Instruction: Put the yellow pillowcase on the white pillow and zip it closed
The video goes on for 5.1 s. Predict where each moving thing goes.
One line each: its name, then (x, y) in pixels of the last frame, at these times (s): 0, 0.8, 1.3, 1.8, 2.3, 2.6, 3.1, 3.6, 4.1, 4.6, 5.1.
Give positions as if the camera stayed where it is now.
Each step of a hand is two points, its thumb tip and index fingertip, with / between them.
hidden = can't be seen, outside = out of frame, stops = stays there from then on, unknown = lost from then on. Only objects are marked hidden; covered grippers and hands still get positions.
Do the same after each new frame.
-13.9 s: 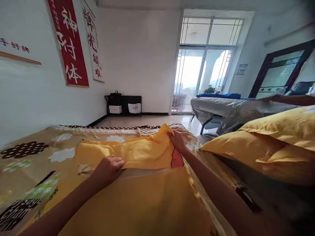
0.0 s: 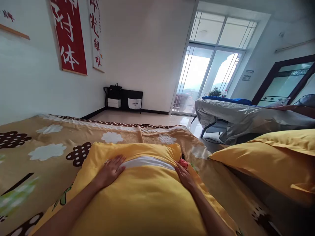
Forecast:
yellow pillowcase: (138, 193) (134, 194) (130, 192) (133, 186) (135, 181) (135, 180) (136, 180) (133, 181) (130, 183) (131, 186) (142, 191)
white pillow: (147, 163) (150, 165) (152, 161) (146, 160) (146, 160) (145, 160) (144, 160) (145, 160) (164, 165) hidden hidden
left hand: (125, 166)/(126, 158) (101, 167)/(103, 158) (99, 170)/(102, 161) (97, 169)/(100, 164) (98, 168)/(102, 166) (98, 169)/(101, 167) (101, 162)/(104, 162) (96, 155)/(96, 158) (92, 156)/(93, 157) (90, 158)/(91, 160) (143, 169)/(147, 162)
right hand: (176, 166)/(174, 162) (129, 162)/(127, 154) (124, 159)/(119, 157) (111, 168)/(110, 170) (105, 165)/(104, 165) (102, 167)/(103, 166) (104, 161)/(103, 162) (101, 156)/(102, 154) (128, 154)/(127, 156) (152, 158)/(152, 162) (156, 167)/(155, 173)

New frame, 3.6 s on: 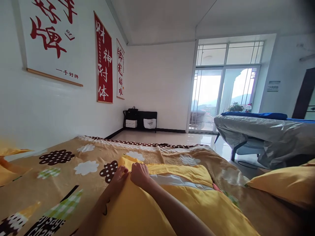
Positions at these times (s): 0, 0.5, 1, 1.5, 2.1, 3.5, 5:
yellow pillowcase: (162, 202) (160, 204) (162, 206) (175, 211) (185, 217) (177, 216) (175, 217)
white pillow: (172, 180) (193, 186) hidden hidden (197, 211) hidden hidden
left hand: (129, 171)/(127, 175) (127, 171)/(126, 173) (125, 173)/(124, 176) (173, 187)/(176, 181) (188, 203)/(177, 210) (222, 234)/outside outside
right hand: (133, 173)/(133, 171) (155, 172)/(154, 174) (179, 178)/(180, 182) (186, 186)/(186, 193) (216, 216)/(214, 220) outside outside

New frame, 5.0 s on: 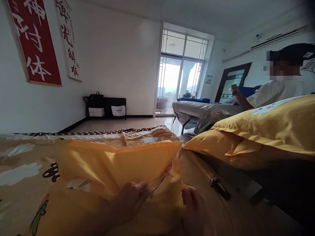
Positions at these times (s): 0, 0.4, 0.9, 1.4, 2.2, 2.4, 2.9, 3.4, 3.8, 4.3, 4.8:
yellow pillowcase: (118, 189) (121, 189) (120, 189) (120, 188) (122, 186) (122, 186) (124, 183) stops
left hand: (149, 188)/(142, 199) (148, 189)/(144, 199) (149, 189)/(142, 200) (148, 188)/(143, 199) (155, 192)/(152, 206) (153, 189)/(151, 203) (147, 179)/(145, 189) (136, 175)/(136, 184) (135, 180)/(134, 188) (136, 183)/(135, 192) (135, 187)/(135, 195)
right hand: (184, 192)/(181, 196) (155, 198)/(155, 200) (166, 188)/(165, 192) (154, 199)/(153, 198) (153, 203)/(150, 199) (152, 202)/(149, 197) (153, 184)/(148, 177) (156, 176)/(152, 176) (149, 187)/(145, 181) (156, 186)/(152, 184) (150, 195)/(142, 186)

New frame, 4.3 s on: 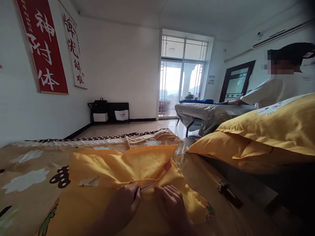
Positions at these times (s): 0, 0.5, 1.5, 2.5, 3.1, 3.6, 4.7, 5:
yellow pillowcase: (125, 189) (125, 189) (127, 188) (126, 196) (127, 196) (128, 195) (126, 194) (125, 194)
white pillow: hidden hidden hidden hidden (147, 195) hidden (143, 187) (144, 188)
left hand: (138, 189)/(137, 198) (138, 193)/(138, 202) (129, 199)/(133, 210) (131, 204)/(134, 216) (133, 196)/(136, 201) (133, 189)/(134, 196) (130, 184)/(130, 190) (130, 183)/(128, 190)
right hand: (160, 192)/(155, 190) (153, 202)/(145, 192) (141, 200)/(139, 204) (157, 198)/(152, 190) (163, 200)/(159, 201) (160, 188)/(159, 195) (151, 185)/(154, 191) (155, 183)/(157, 191)

